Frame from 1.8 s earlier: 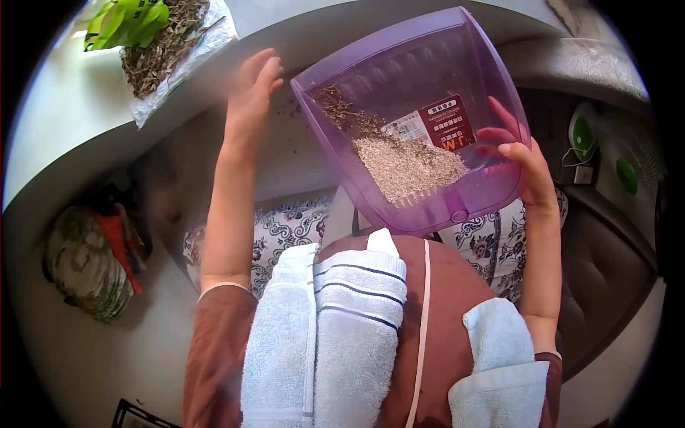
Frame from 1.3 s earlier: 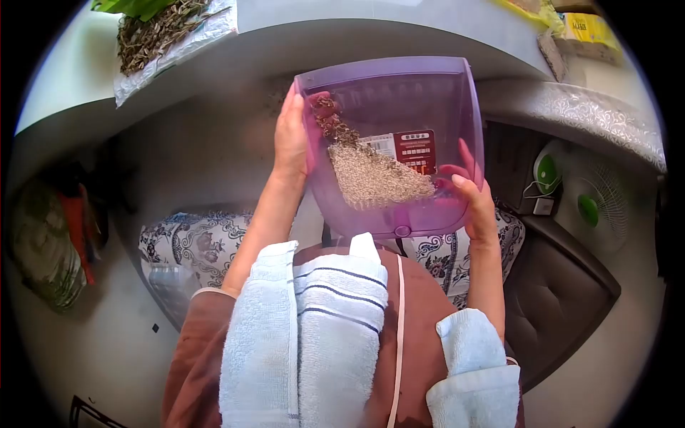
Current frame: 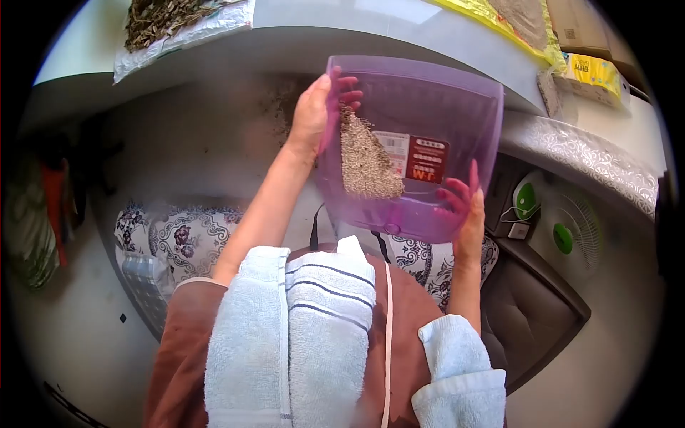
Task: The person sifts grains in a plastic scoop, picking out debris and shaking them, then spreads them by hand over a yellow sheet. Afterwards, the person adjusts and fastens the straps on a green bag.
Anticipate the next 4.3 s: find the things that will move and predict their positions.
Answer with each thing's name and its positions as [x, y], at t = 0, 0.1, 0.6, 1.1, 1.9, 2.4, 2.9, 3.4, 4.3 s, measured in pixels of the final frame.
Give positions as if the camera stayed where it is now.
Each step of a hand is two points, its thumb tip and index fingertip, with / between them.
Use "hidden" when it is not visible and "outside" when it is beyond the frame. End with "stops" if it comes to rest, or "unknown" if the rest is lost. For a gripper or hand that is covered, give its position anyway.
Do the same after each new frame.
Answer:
translucent purple plastic scoop: [409, 150] [425, 165] [399, 144] [422, 158] [403, 158] [402, 158] [378, 154] [346, 160] [369, 148]
left hand: [325, 76]/[343, 72] [343, 90]/[360, 85] [316, 78]/[332, 74] [340, 88]/[354, 83] [342, 113]/[348, 116] [345, 115]/[353, 118] [308, 115]/[321, 118] [279, 116]/[295, 122] [299, 113]/[311, 117]
right hand: [482, 190]/[472, 165] [495, 212]/[485, 184] [471, 174]/[464, 153] [490, 197]/[480, 172] [453, 185]/[448, 160] [451, 195]/[448, 165] [427, 191]/[435, 161] [396, 189]/[401, 165] [422, 176]/[423, 151]

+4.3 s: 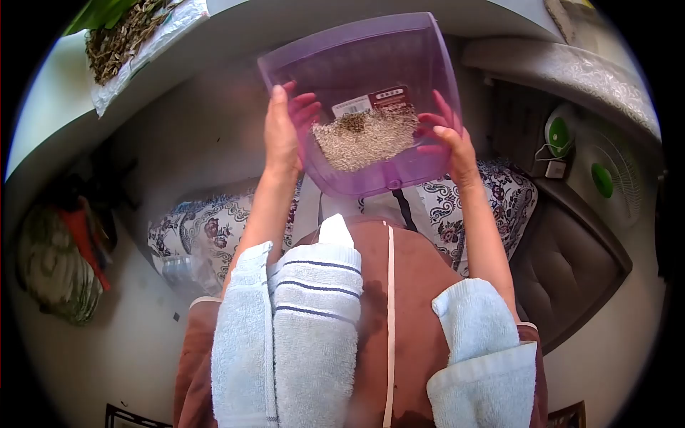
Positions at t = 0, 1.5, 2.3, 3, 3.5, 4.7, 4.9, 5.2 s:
translucent purple plastic scoop: [367, 105] [371, 125] [394, 120] [408, 121] [416, 127] [413, 133] [413, 133] [409, 131]
left hand: [276, 88]/[295, 86] [333, 126]/[348, 121] [331, 103]/[345, 93] [293, 82]/[310, 66] [316, 72]/[320, 51] [307, 72]/[315, 57] [330, 102]/[328, 60] [303, 55]/[296, 38]
right hand: [437, 127]/[434, 96] [462, 143]/[444, 99] [492, 151]/[473, 99] [508, 152]/[486, 107] [518, 161]/[497, 112] [516, 165]/[495, 114] stops

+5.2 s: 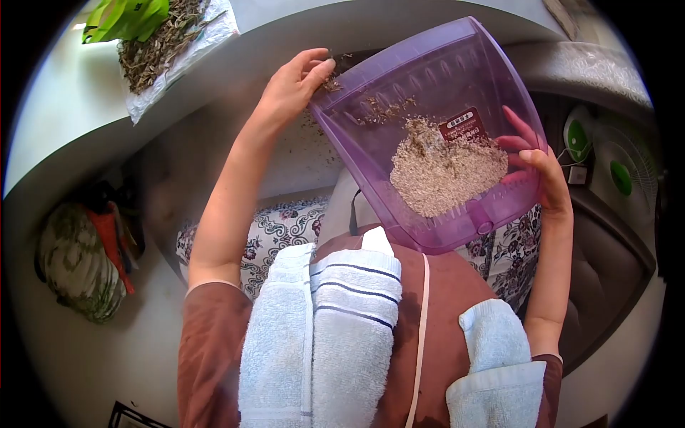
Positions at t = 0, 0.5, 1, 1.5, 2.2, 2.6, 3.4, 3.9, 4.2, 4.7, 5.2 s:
translucent purple plastic scoop: [433, 134] [440, 135] [442, 134] [439, 135] [437, 132] [437, 127] [382, 85] [411, 49] outside outside hidden
left hand: [336, 67]/[328, 53] [337, 61]/[330, 51] [382, 95]/[370, 59] [368, 64]/[373, 64] [351, 81]/[353, 76] [365, 94]/[357, 63] [254, 58]/[295, 53] [291, 10]/[329, 13] outside outside outside
right hand: [528, 154]/[506, 113] [532, 157]/[510, 116] [531, 157]/[513, 115] [529, 158]/[510, 116] [526, 153]/[506, 113] [524, 147]/[505, 110] [466, 132]/[466, 82] [498, 100]/[499, 59] [512, 23]/outside unknown

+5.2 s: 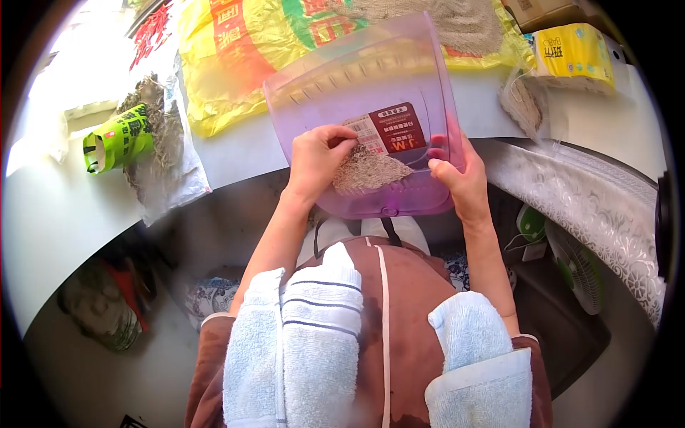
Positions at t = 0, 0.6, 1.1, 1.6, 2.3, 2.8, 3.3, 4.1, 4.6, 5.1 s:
translucent purple plastic scoop: [367, 121] [346, 124] [325, 166] [304, 281] [316, 328] [339, 334] [346, 331] [370, 364] [372, 352] [366, 343]
left hand: [351, 143]/[350, 136] [314, 140]/[314, 129] [241, 167]/[263, 149] [234, 250]/[242, 219] [247, 298]/[257, 268] [285, 308]/[294, 281] [303, 311]/[310, 286] [334, 347]/[345, 318] [350, 330]/[360, 306] [338, 326]/[348, 302]
right hand: [436, 165]/[442, 115] [412, 155]/[414, 110] [394, 204]/[400, 152] [348, 315]/[367, 281] [366, 368]/[375, 328] [382, 365]/[383, 338] [384, 359]/[389, 332] [396, 392]/[404, 367] [396, 379]/[399, 358] [389, 368]/[397, 347]

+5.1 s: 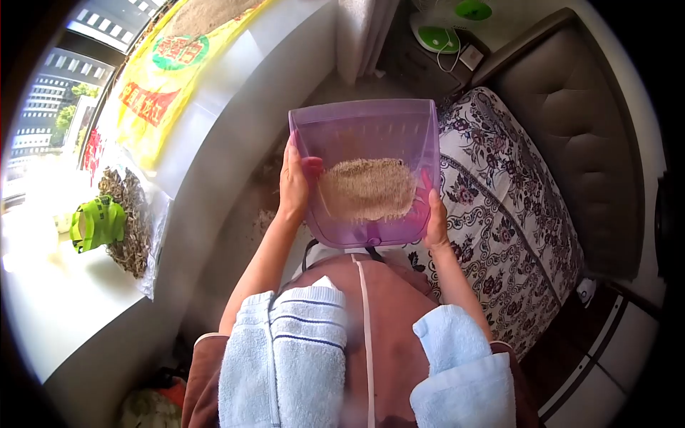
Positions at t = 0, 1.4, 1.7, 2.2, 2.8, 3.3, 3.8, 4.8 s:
translucent purple plastic scoop: [366, 171] [374, 159] [375, 139] [387, 130] [373, 146] [362, 170] [364, 177] [375, 143]
left hand: [292, 150]/[294, 136] [299, 122]/[308, 119] [284, 112]/[288, 96] [271, 94]/[278, 79] [275, 102]/[300, 114] [292, 134]/[298, 127] [289, 153]/[297, 140] [264, 102]/[271, 92]
right hand: [435, 187]/[423, 171] [450, 172]/[433, 159] [451, 172]/[437, 152] [486, 179]/[454, 151] [465, 162]/[442, 146] [434, 177]/[421, 167] [436, 198]/[422, 180] [471, 179]/[449, 152]

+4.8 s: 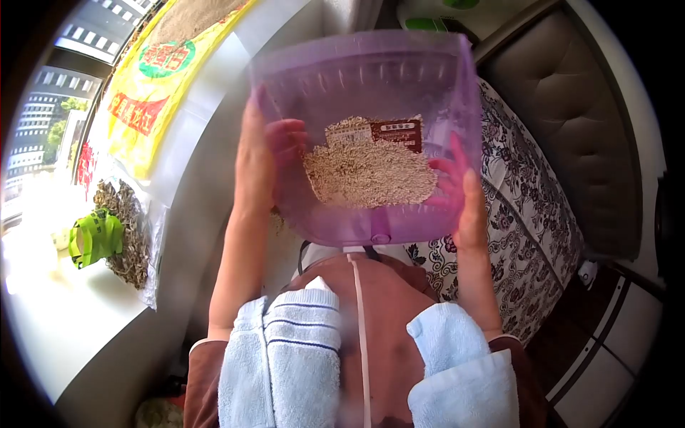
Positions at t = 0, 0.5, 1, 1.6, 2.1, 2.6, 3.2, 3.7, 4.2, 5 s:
translucent purple plastic scoop: [369, 139] [366, 164] [366, 173] [364, 170] [366, 145] [374, 130] [369, 142] [361, 163] [360, 159] [365, 145]
left hand: [254, 104]/[260, 93] [285, 130]/[295, 124] [296, 145]/[302, 134] [291, 152]/[297, 139] [277, 120]/[278, 102] [253, 100]/[271, 94] [267, 111]/[273, 103] [291, 136]/[291, 128] [290, 140]/[291, 128] [291, 122]/[299, 120]
right hand: [469, 171]/[445, 143] [441, 175]/[429, 158] [438, 185]/[418, 174] [443, 188]/[420, 171] [442, 179]/[430, 155] [473, 164]/[446, 140] [462, 159]/[438, 138] [429, 172]/[415, 165] [427, 176]/[419, 159] [435, 139]/[418, 134]

